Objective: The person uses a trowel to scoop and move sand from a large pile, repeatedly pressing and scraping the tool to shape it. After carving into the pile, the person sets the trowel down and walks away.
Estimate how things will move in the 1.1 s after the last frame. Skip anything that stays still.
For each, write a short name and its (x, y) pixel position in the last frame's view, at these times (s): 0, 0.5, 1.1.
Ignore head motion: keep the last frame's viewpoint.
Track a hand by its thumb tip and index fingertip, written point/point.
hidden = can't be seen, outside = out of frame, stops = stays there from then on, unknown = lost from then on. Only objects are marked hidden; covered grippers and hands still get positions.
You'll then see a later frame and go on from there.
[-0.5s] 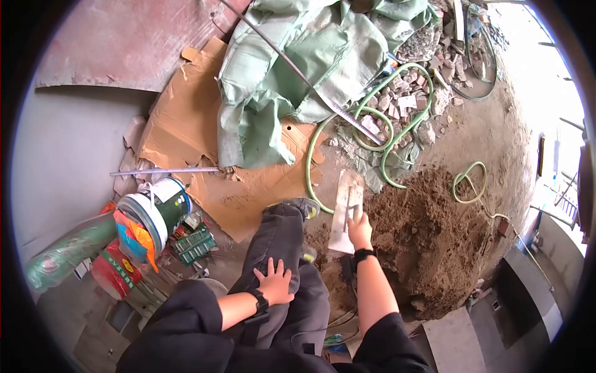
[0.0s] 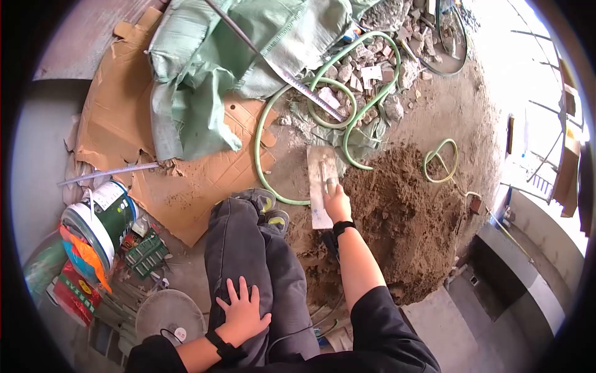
rectangular metal trowel: (323, 186) (168, 225) (99, 315)
left hand: (269, 318)/(254, 289) (226, 330)/(213, 314) outside/(154, 369)
right hand: (325, 193)/(334, 187) (238, 216)/(234, 211) (200, 276)/(205, 271)

